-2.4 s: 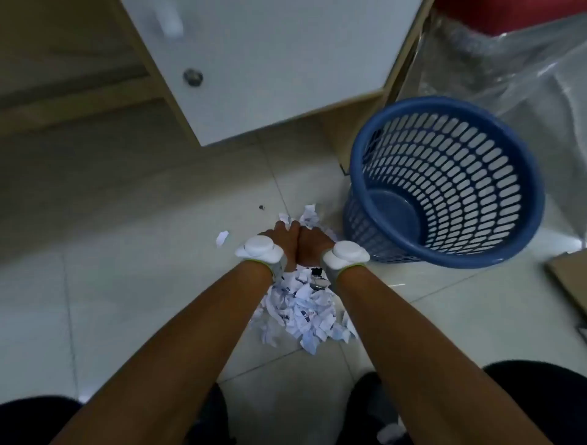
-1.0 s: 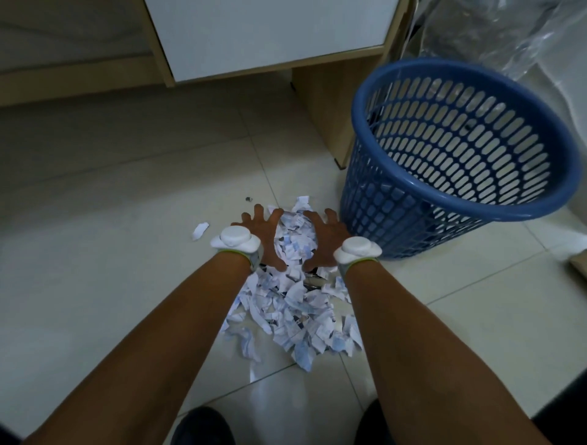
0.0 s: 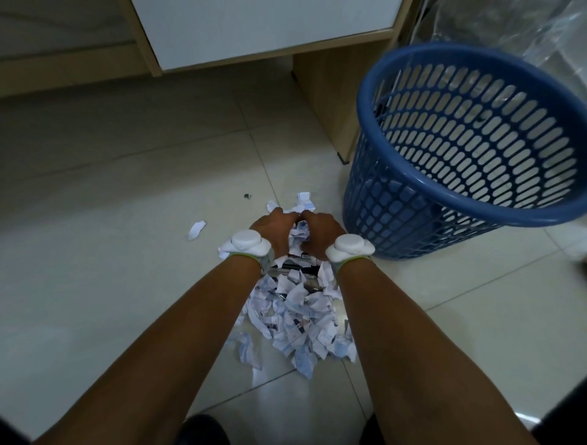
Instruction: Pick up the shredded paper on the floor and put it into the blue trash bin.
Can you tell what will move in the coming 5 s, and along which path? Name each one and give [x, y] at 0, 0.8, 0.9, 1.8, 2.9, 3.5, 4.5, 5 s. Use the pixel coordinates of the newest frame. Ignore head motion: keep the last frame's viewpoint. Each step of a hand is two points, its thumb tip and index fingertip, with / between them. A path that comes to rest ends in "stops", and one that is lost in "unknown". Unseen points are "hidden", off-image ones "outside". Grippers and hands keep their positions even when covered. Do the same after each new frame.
bunch of shredded white paper: [298, 235] [300, 223] [300, 224] [295, 202] [374, 69] [454, 103] [394, 213] [394, 213]
left hand: [292, 243]/[299, 214] [275, 229]/[281, 220] [270, 229]/[275, 222] [292, 209]/[284, 202] [403, 39]/[383, 44] [492, 101]/[471, 86] [430, 91]/[426, 46] [331, 79]/[317, 39]
right hand: [302, 240]/[303, 225] [306, 235]/[307, 230] [314, 241]/[313, 235] [301, 235]/[298, 221] [423, 81]/[433, 64] [488, 129]/[505, 102] [443, 112]/[442, 60] [335, 85]/[332, 46]

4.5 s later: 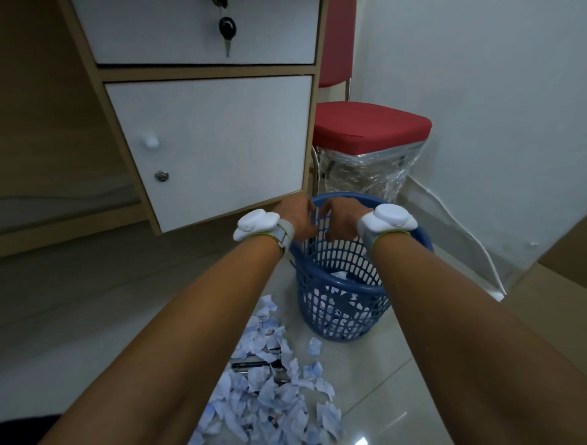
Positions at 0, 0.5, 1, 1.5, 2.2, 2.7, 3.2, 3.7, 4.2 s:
bunch of shredded white paper: [263, 317] [263, 317] [263, 317] [263, 317] [252, 319] [252, 316] [249, 307] [243, 292] [247, 238]
left hand: [317, 228]/[311, 207] [262, 230]/[253, 210] [240, 290]/[231, 270] [252, 341]/[237, 301] [252, 345]/[239, 307] [248, 324]/[244, 310] [244, 317]/[241, 310] [241, 302]/[235, 294] [245, 243]/[236, 241]
right hand: [327, 238]/[322, 211] [265, 232]/[262, 212] [250, 288]/[243, 272] [260, 341]/[256, 304] [259, 344]/[265, 300] [254, 329]/[257, 319] [251, 316]/[253, 311] [246, 302]/[247, 295] [250, 251]/[251, 242]

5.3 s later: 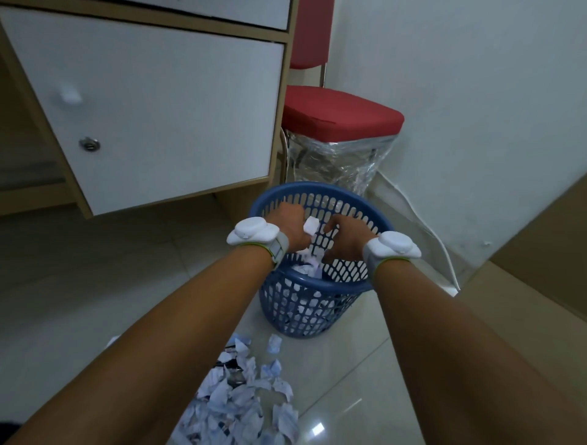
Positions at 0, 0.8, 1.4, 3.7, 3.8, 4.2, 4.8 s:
bunch of shredded white paper: [310, 248] [297, 302] [297, 302] hidden hidden hidden hidden
bunch of shredded white paper: hidden hidden hidden [161, 370] [160, 367] [148, 360] [131, 373]
left hand: [311, 230]/[299, 227] [288, 228]/[287, 220] [284, 227]/[286, 223] [163, 401]/[144, 331] [152, 392]/[140, 328] [153, 375]/[140, 323] [121, 435]/[118, 354]
right hand: [321, 261]/[326, 233] [314, 245]/[314, 243] [310, 232]/[307, 234] unknown

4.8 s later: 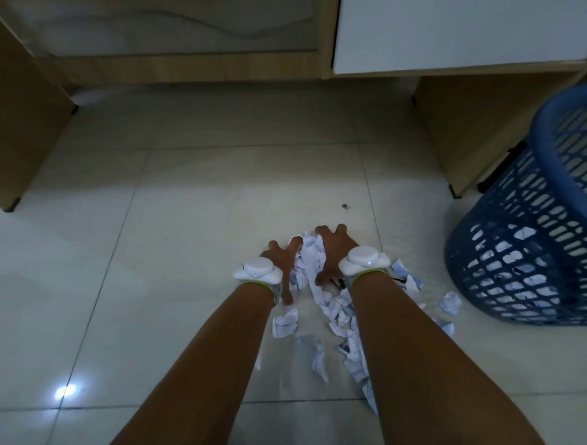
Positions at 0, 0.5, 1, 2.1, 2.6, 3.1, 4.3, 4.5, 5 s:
bunch of shredded white paper: [309, 260] [302, 257] [299, 264] [299, 252] [305, 252] [310, 242] [301, 253] stops
left hand: [292, 305]/[298, 237] [299, 307]/[296, 235] [288, 290]/[300, 246] [287, 280]/[278, 230] [305, 301]/[286, 226] [300, 272]/[292, 238] [304, 279]/[290, 221] [296, 287]/[290, 237] [298, 264]/[292, 247]
right hand: [313, 284]/[318, 233] [297, 280]/[309, 248] [301, 269]/[297, 228] [299, 276]/[302, 229] [304, 287]/[316, 227] [308, 244]/[310, 219] [301, 279]/[305, 230] [298, 279]/[304, 239] [297, 266]/[302, 251]

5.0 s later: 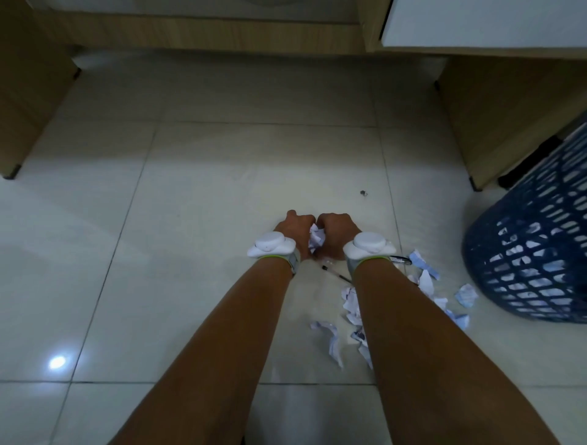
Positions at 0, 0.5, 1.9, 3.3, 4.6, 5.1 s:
bunch of shredded white paper: [316, 238] [329, 226] [514, 128] [532, 264] stops
small bunch of paper scraps: hidden hidden [406, 239] [406, 239] [406, 239] [382, 237]
left hand: [317, 249]/[310, 232] [316, 239]/[317, 234] [583, 121]/[558, 128] outside [401, 227]/[401, 179] [370, 233]/[366, 202]
right hand: [315, 251]/[319, 236] [334, 234]/[336, 231] [553, 157]/[572, 102] outside [416, 224]/[417, 191] [374, 235]/[384, 222]

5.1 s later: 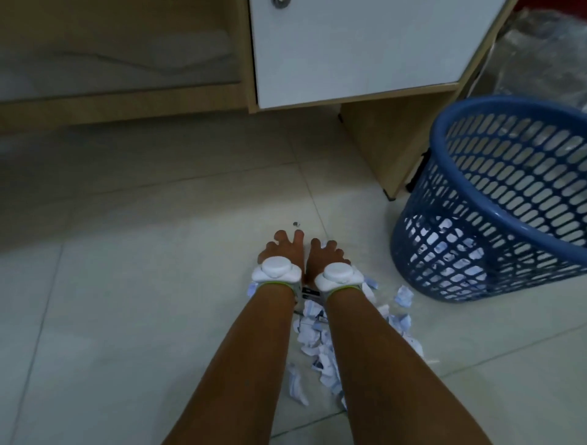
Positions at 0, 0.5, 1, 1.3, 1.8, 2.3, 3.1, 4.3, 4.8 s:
small bunch of paper scraps: [309, 267] [295, 268] [284, 270] [274, 271] [260, 281] [283, 269] [392, 315] [354, 287] [365, 303]
left hand: [304, 263]/[295, 234] [284, 278]/[275, 249] [274, 277]/[270, 254] [267, 293]/[263, 258] [257, 288]/[251, 267] [288, 267]/[275, 268] [341, 289]/[333, 272] [348, 290]/[346, 275] [351, 286]/[349, 265]
right hand: [310, 263]/[317, 248] [310, 262]/[315, 247] [290, 274]/[288, 255] [270, 289]/[275, 263] [265, 282]/[261, 281] [290, 274]/[284, 269] [381, 327]/[386, 310] [358, 288]/[356, 282] [372, 305]/[367, 292]

